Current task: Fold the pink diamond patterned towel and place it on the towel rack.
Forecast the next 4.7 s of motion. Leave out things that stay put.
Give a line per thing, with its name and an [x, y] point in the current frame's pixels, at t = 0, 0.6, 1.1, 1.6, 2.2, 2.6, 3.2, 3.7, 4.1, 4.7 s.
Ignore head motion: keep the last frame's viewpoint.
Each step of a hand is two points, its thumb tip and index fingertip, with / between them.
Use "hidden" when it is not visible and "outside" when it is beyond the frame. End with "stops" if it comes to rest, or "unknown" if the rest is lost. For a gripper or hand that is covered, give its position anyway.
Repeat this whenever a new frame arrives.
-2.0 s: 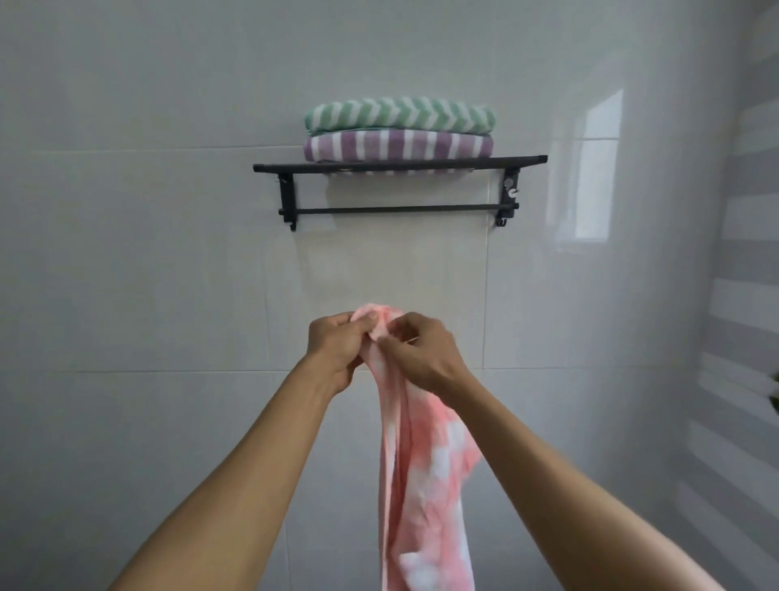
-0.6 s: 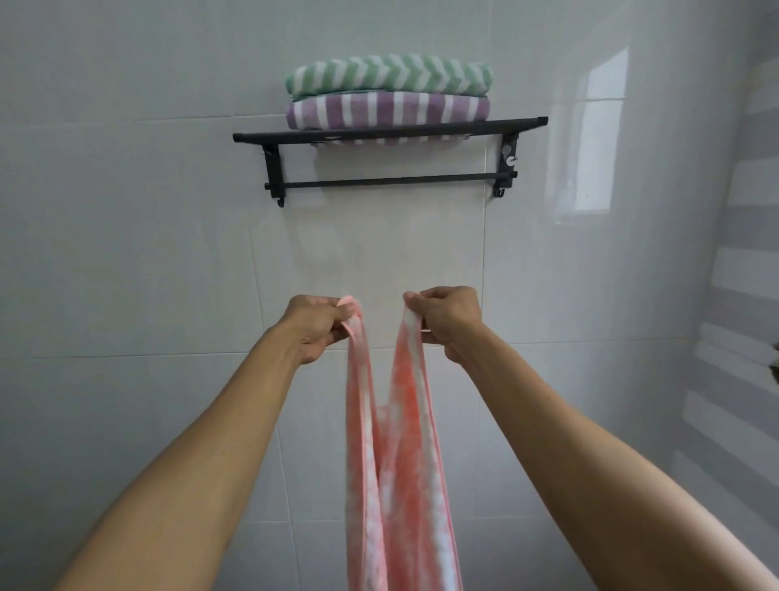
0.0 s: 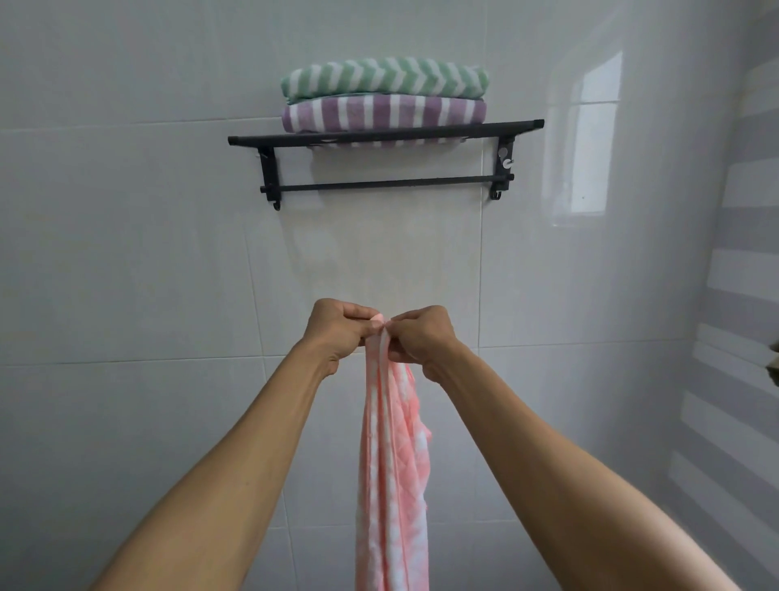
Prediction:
pink diamond patterned towel: [393, 461] [402, 458] [403, 444] [381, 444] [339, 435] [335, 447] [378, 422] [402, 431] [406, 391] [410, 426]
left hand: [380, 327]/[377, 322] [394, 330]/[383, 325] [370, 318]/[369, 313] [300, 290]/[315, 288] [210, 308]/[211, 306] [216, 298]/[214, 307] [218, 266]/[223, 282] [289, 315]/[271, 329] [311, 312]/[305, 328] [323, 367]/[322, 376]
right hand: [392, 335]/[387, 336] [393, 330]/[383, 335] [377, 329]/[391, 339] [410, 409]/[408, 398] [410, 339]/[424, 330] [426, 369]/[450, 359] [474, 256]/[475, 251] [502, 274]/[504, 278] [471, 325]/[484, 329] [475, 357]/[460, 373]

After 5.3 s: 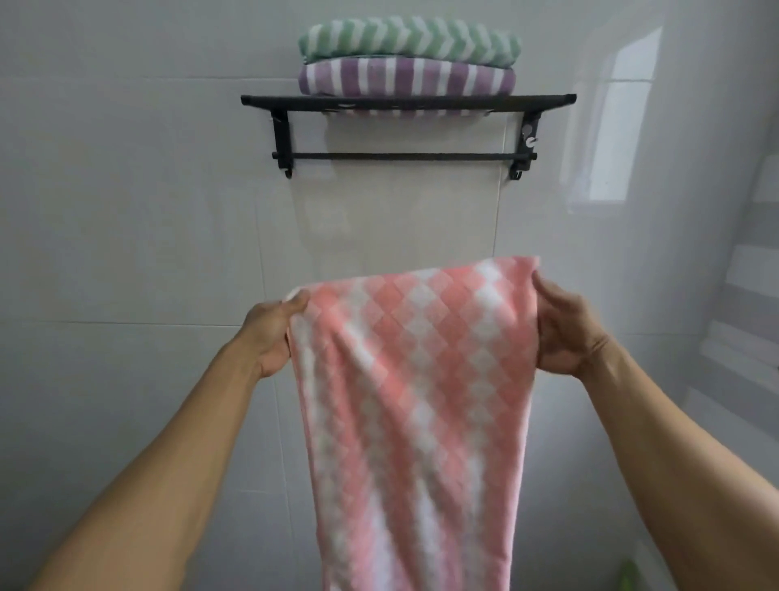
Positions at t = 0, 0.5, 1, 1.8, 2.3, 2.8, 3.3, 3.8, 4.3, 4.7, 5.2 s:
pink diamond patterned towel: [417, 420] [400, 455] [406, 442] [391, 450] [397, 461] [393, 439] [386, 437] [387, 453] [363, 448] [376, 461] [374, 473]
left hand: [309, 300]/[319, 310] [318, 372]/[316, 381] [307, 329]/[315, 333] [291, 325]/[305, 328] [291, 338]/[284, 336] [293, 292]/[285, 286] [288, 298]/[276, 287] [286, 322]/[262, 310] [252, 301]/[249, 297] [292, 386]/[284, 402] [284, 320]/[291, 337]
right hand: [514, 278]/[480, 297] [478, 368]/[463, 371] [484, 346]/[466, 354] [494, 348]/[472, 360] [491, 331]/[491, 340] [499, 286]/[512, 283] [499, 295]/[496, 280] [491, 306]/[489, 291] [475, 310]/[481, 311] [457, 413]/[459, 402] [494, 316]/[470, 343]

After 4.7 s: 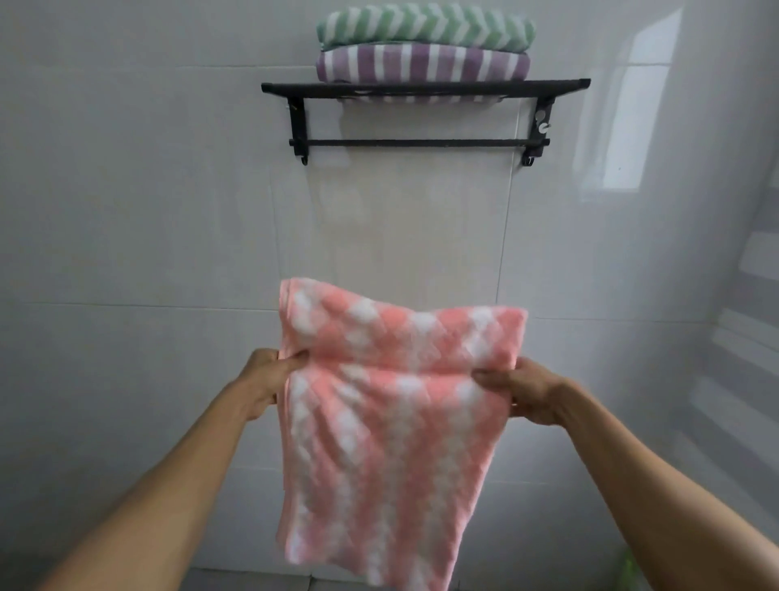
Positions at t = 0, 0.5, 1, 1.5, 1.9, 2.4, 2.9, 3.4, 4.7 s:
pink diamond patterned towel: [392, 429] [390, 440] [387, 433] [400, 415] [399, 406] [388, 385] [384, 427] [384, 444] [383, 300]
left hand: [313, 359]/[306, 374] [306, 297]/[311, 315] [306, 341]/[306, 346] [309, 334]/[298, 304] [306, 340]/[304, 305] [303, 297]/[289, 309] [298, 309]/[306, 331] [302, 367]/[313, 379] [251, 253]/[264, 259]
right hand: [470, 384]/[471, 377] [506, 295]/[482, 322] [475, 341]/[468, 360] [482, 311]/[490, 318] [488, 333]/[486, 307] [492, 301]/[491, 312] [465, 362]/[455, 376] [471, 376]/[458, 393] [512, 270]/[503, 270]

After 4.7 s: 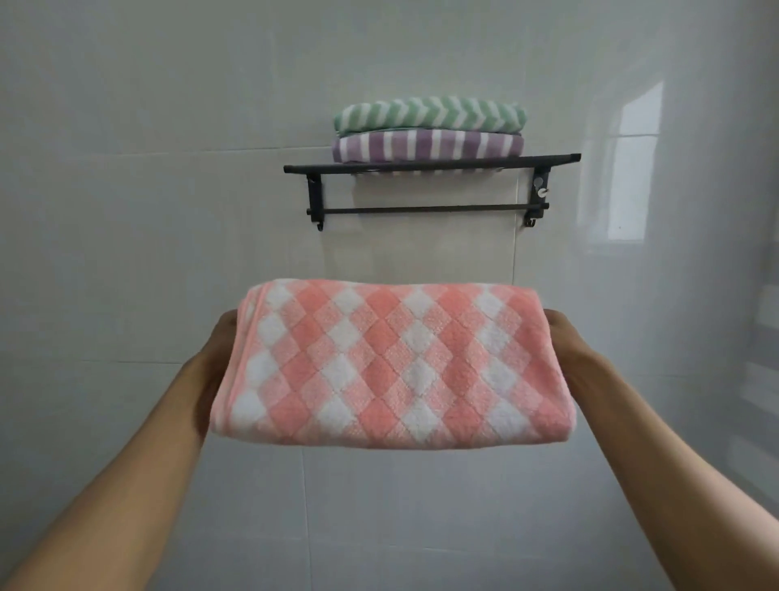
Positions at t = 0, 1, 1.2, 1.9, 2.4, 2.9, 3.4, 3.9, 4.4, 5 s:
pink diamond patterned towel: [393, 366] [391, 416] [390, 394] [402, 366] [457, 241] [438, 106] [419, 74] [423, 85] stops
left hand: [269, 321]/[280, 327] [298, 372]/[297, 379] [289, 338]/[268, 327] [321, 331]/[320, 300] [322, 204]/[321, 177] [320, 75]/[315, 55] [334, 40]/[328, 23] [362, 95]/[356, 99] [360, 70]/[356, 96] [409, 99]/[399, 58]
right hand: [519, 334]/[509, 336] [481, 382]/[483, 390] [485, 355]/[499, 357] [515, 353]/[508, 322] [598, 228]/[574, 199] [561, 80]/[552, 55] [519, 46]/[513, 28] [507, 84]/[497, 91] [508, 78]/[505, 87] [459, 91]/[478, 57]

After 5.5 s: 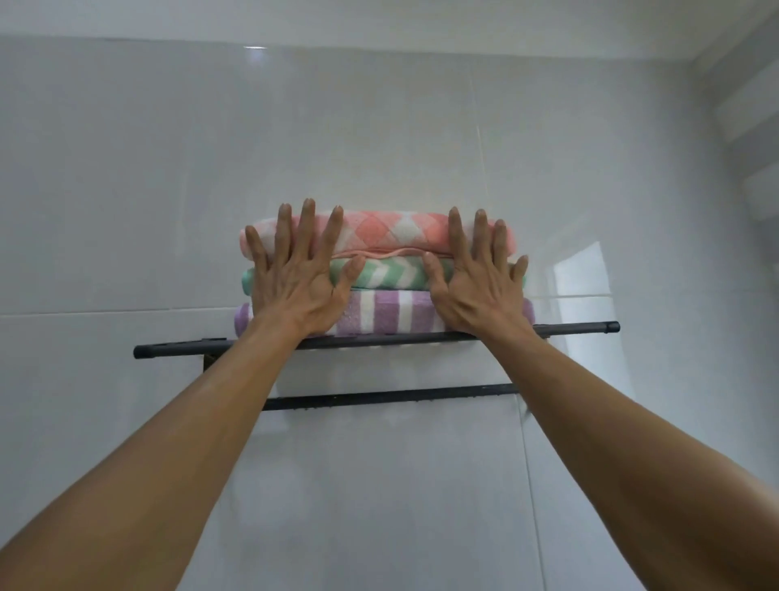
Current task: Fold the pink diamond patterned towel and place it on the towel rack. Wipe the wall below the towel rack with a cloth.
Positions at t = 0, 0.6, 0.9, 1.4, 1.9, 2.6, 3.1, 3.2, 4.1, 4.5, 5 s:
small olive-brown cloth: outside outside outside outside outside outside outside outside outside [477, 499] [501, 381]
left hand: [354, 258]/[331, 205] [439, 290]/[410, 244] [632, 361]/[570, 328] outside outside outside outside outside outside [399, 509]/[374, 469] [399, 480]/[366, 440]
right hand: [431, 254]/[459, 208] [515, 299]/[522, 264] outside/[755, 338] unknown

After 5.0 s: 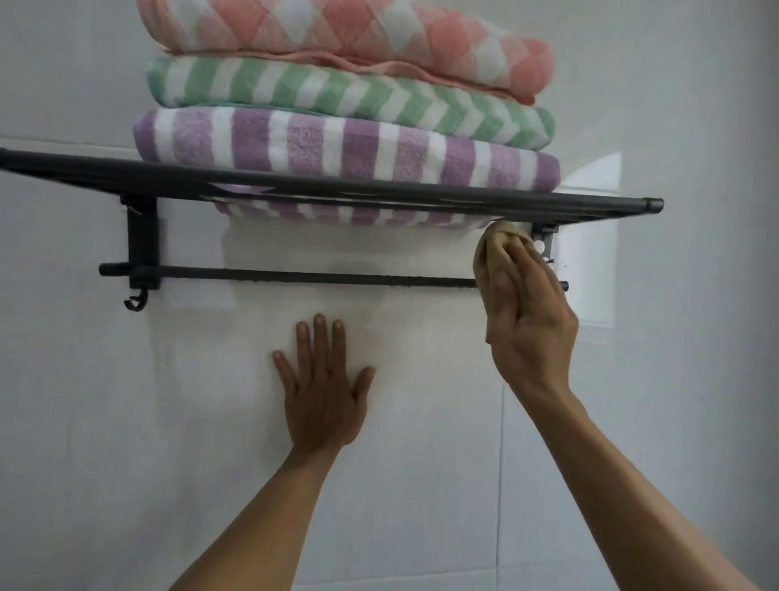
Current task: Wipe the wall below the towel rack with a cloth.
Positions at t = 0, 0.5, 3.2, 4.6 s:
small olive-brown cloth: [497, 266] [520, 270] [283, 272] [538, 253]
right hand: [501, 273]/[511, 243] [512, 282]/[524, 264] [276, 246]/[293, 253] [571, 254]/[537, 258]

